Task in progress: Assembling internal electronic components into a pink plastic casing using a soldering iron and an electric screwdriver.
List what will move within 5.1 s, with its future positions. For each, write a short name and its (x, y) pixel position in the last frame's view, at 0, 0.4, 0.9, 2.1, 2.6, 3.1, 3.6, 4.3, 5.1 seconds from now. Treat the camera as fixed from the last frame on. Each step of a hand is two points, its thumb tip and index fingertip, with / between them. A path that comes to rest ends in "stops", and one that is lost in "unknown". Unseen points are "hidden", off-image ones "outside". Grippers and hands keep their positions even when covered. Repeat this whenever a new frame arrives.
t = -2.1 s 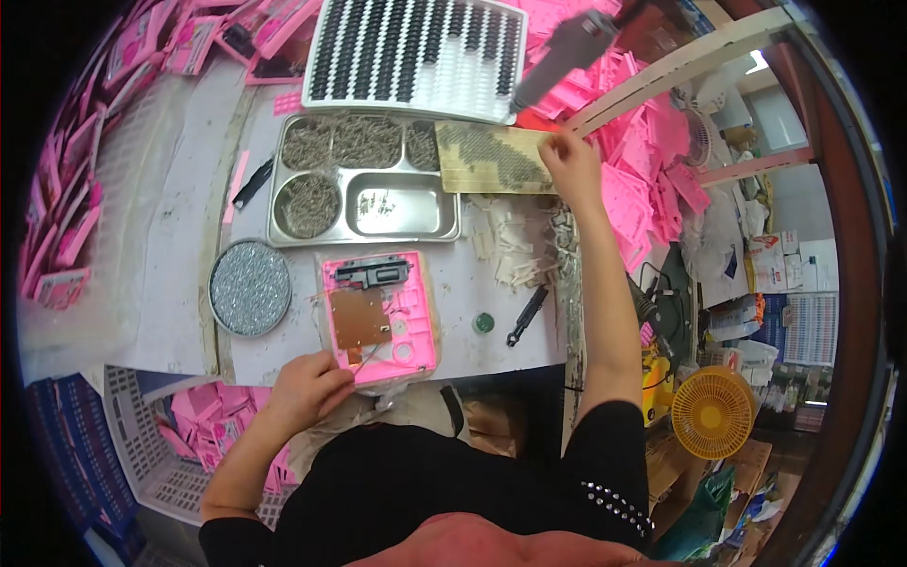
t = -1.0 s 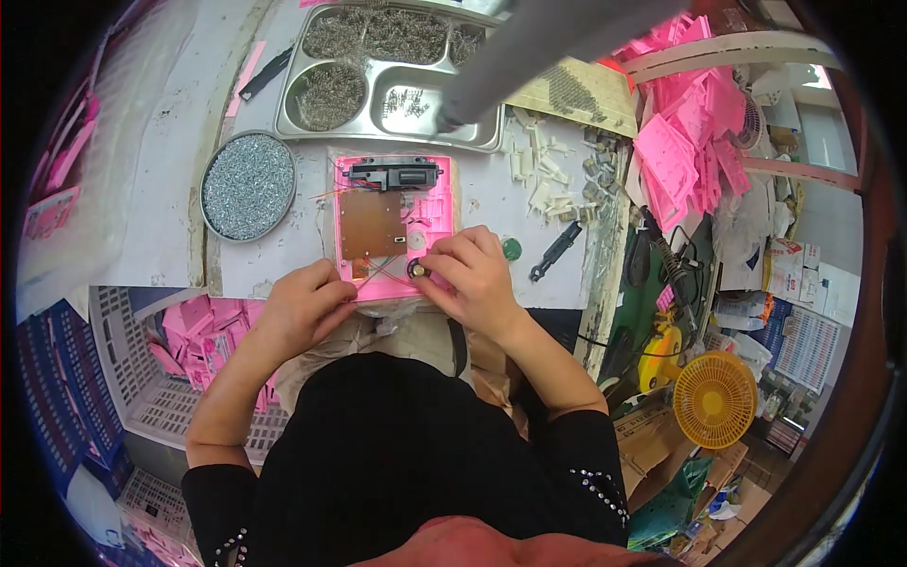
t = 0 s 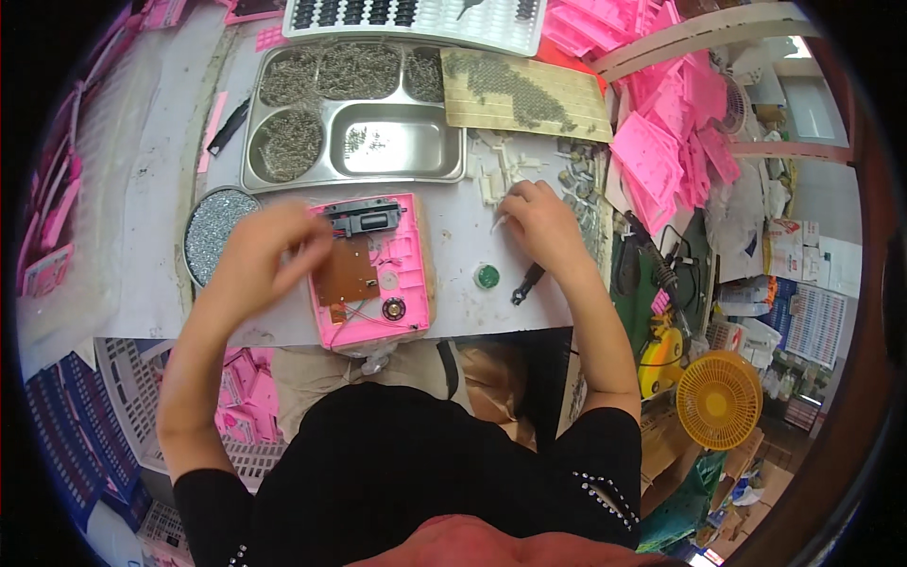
small white plastic lever: hidden (526, 194) (482, 178) (426, 301) (397, 282) (396, 282) hidden hidden hidden
small gray metal component: hidden hidden hidden hidden hidden hidden hidden (539, 205) (440, 274)
left hand: (324, 251)/(320, 238) (387, 139)/(385, 136) (363, 162)/(370, 152) (363, 323)/(364, 298) (350, 305)/(353, 283) (355, 296)/(355, 275) (388, 253)/(383, 248) (398, 261)/(391, 256) (435, 281)/(427, 264)
right hand: (516, 219)/(505, 208) (524, 204)/(521, 186) (481, 187)/(480, 176) (439, 315)/(433, 293) (416, 284)/(409, 274) (420, 283)/(414, 266) (551, 196)/(552, 191) (532, 221)/(533, 201) (454, 289)/(457, 264)

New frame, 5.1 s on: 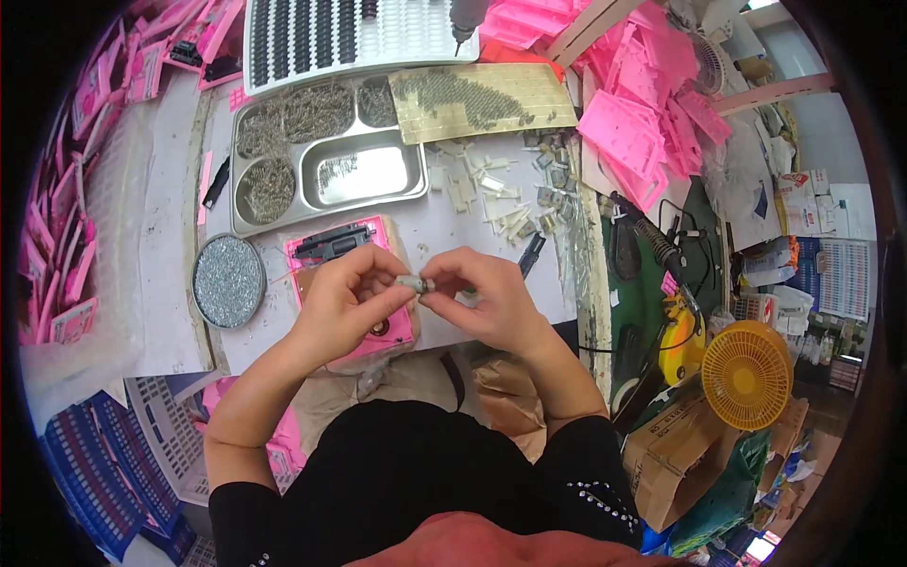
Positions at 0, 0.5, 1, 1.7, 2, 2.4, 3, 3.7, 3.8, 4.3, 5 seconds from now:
small gray metal component: (412, 285) (505, 255) (506, 270) (479, 278) (417, 331) (410, 332) (395, 369) (391, 359) (393, 358) (391, 351) (398, 330)
left hand: (407, 292)/(401, 278) (421, 119)/(413, 119) (426, 120)/(420, 112) (376, 346)/(380, 337) (395, 350)/(388, 326) (397, 356)/(387, 326) (383, 377)/(383, 369) (384, 369)/(373, 360) (384, 369)/(373, 360) (385, 364)/(378, 345) (388, 343)/(378, 325)
right hand: (426, 297)/(427, 273) (510, 279)/(500, 226) (503, 291)/(503, 252) (489, 290)/(477, 262) (424, 350)/(407, 308) (413, 350)/(395, 305) (410, 380)/(400, 356) (406, 372)/(396, 357) (407, 371)/(397, 357) (410, 365)/(402, 348) (411, 340)/(402, 320)

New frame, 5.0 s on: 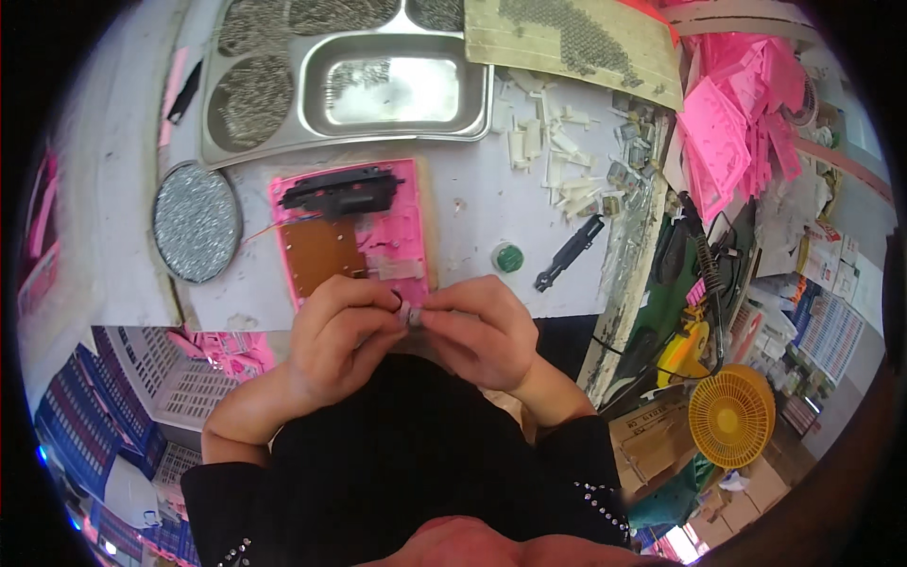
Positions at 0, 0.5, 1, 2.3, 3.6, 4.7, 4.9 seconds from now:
small gray metal component: (414, 318) (396, 330) (419, 222) hidden (397, 229) stops
black-handled soldering iron: (711, 291) (711, 291) (711, 291) (711, 291) (711, 291) (711, 291) (713, 311)
left hand: (397, 327)/(391, 317) (370, 340)/(354, 341) (292, 215)/(276, 190) (336, 271)/(326, 261) (362, 221)/(365, 210) (388, 256)/(394, 244) (374, 256)/(374, 248)
right hand: (427, 327)/(424, 313) (415, 335)/(411, 329) (437, 235)/(432, 206) (359, 242)/(345, 230) (426, 230)/(432, 222) (710, 317)/(700, 316) (717, 319)/(709, 321)

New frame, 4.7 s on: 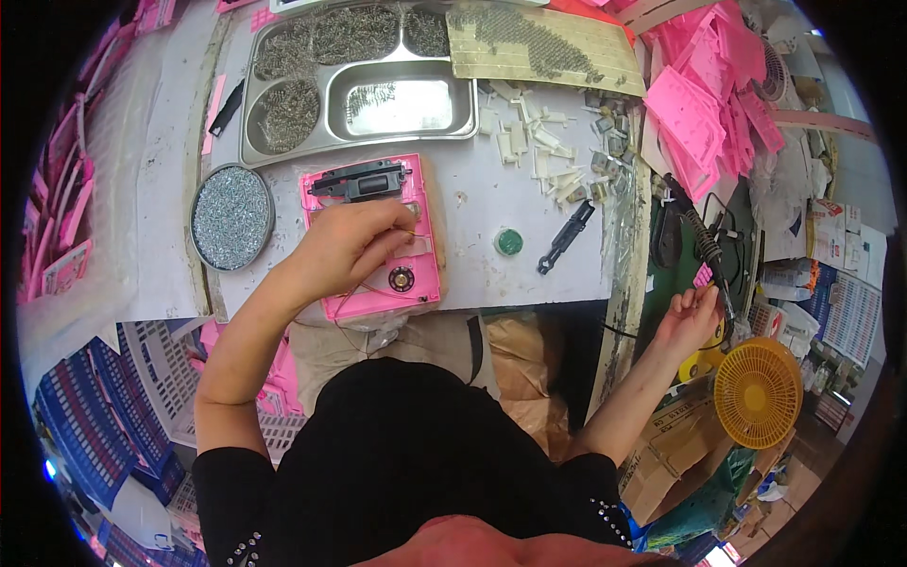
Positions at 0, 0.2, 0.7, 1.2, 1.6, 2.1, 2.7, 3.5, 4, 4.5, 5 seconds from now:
black-handled soldering iron: (720, 281) (720, 286) (714, 284) (502, 269) (492, 269) (486, 274) (498, 268) (491, 260) stops
left hand: (401, 239)/(406, 230) (389, 242)/(389, 235) (391, 233)/(388, 224) (399, 231)/(394, 226) (397, 229)/(392, 225) (397, 229)/(393, 224) (397, 231)/(394, 224) (399, 221)/(400, 211) stops
right hand: (716, 289)/(707, 291) (725, 292)/(718, 296) (715, 328)/(724, 306) (496, 288)/(499, 260) (487, 287)/(490, 261) (482, 290)/(482, 264) (494, 287)/(498, 258) (481, 275)/(481, 250) (482, 275)/(484, 247) (482, 276)/(484, 251) (490, 281)/(481, 258)

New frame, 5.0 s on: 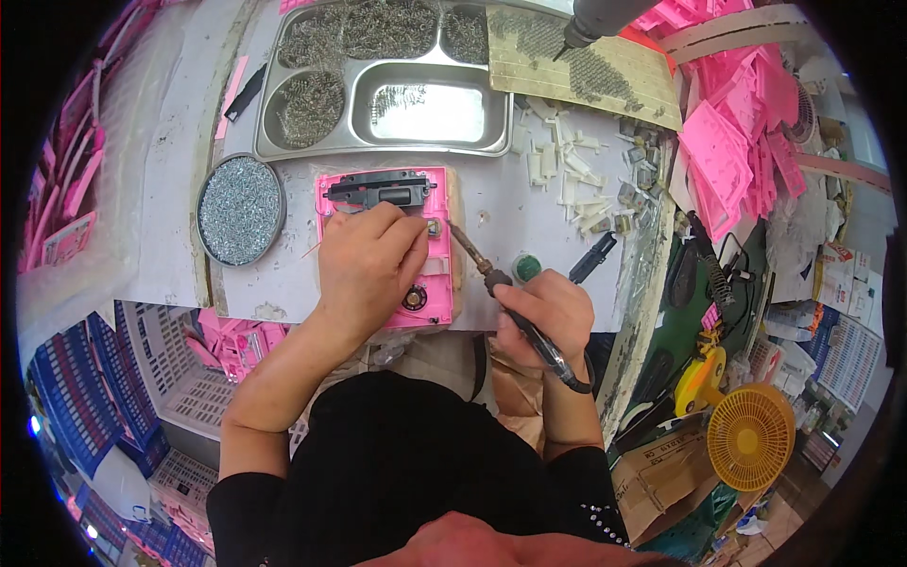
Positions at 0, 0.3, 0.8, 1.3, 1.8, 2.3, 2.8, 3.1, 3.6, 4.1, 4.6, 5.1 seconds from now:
black-handled soldering iron: (516, 306) (523, 303) (536, 293) (525, 279) (490, 230) (438, 193) (437, 194) (432, 202) (458, 243) (478, 294) (475, 290) (486, 288)
left hand: (419, 235)/(421, 226) (419, 234)/(420, 226) (336, 248)/(327, 224) (334, 214)/(330, 203) (383, 210)/(380, 204) (384, 216)/(381, 206) (389, 217)/(380, 208) (379, 215)/(377, 213) (380, 222)/(369, 225) stops
right hand: (506, 308)/(500, 286) (514, 306)/(514, 283) (526, 301)/(528, 273) (516, 285)/(518, 256) (463, 245)/(480, 194) (400, 210)/(404, 143) (403, 212)/(409, 146) (408, 220)/(411, 163) (422, 257)/(435, 219) (461, 289)/(469, 274) (456, 285)/(464, 275) (472, 284)/(472, 272)

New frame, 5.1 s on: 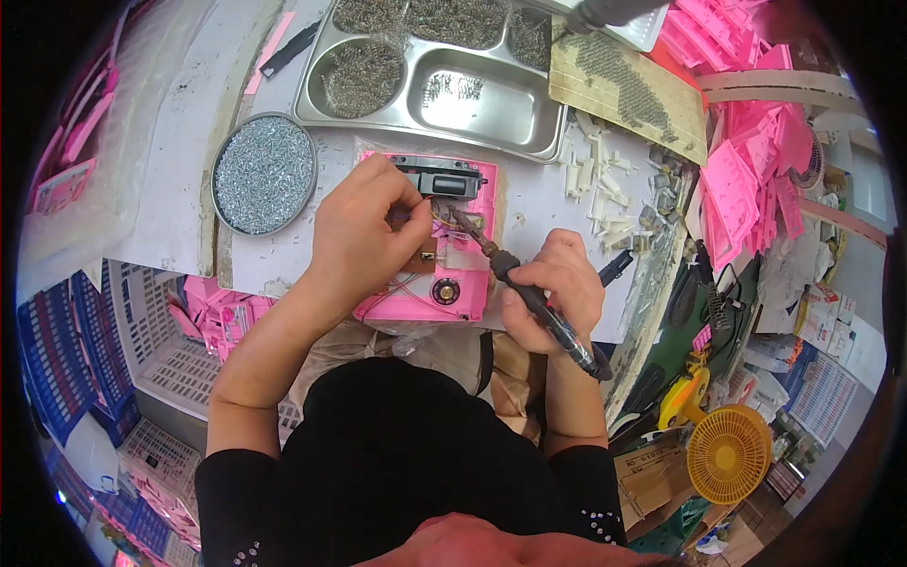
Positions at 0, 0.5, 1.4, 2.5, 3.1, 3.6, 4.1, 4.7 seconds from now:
black-handled soldering iron: (526, 291) (515, 285) (518, 288) (574, 304) (564, 311) (553, 333) (546, 326) (561, 327)
left hand: (422, 208)/(407, 210) (423, 207)/(409, 206) (423, 208)/(413, 204) (444, 240)/(441, 231) (440, 262)/(448, 252) (438, 270)/(438, 258) stops
right hand: (510, 284)/(517, 274) (498, 277)/(505, 265) (507, 279)/(511, 270) (560, 301)/(578, 292) (547, 307)/(566, 295) (533, 339)/(544, 321) (520, 330)/(525, 309) (542, 334)/(552, 315)

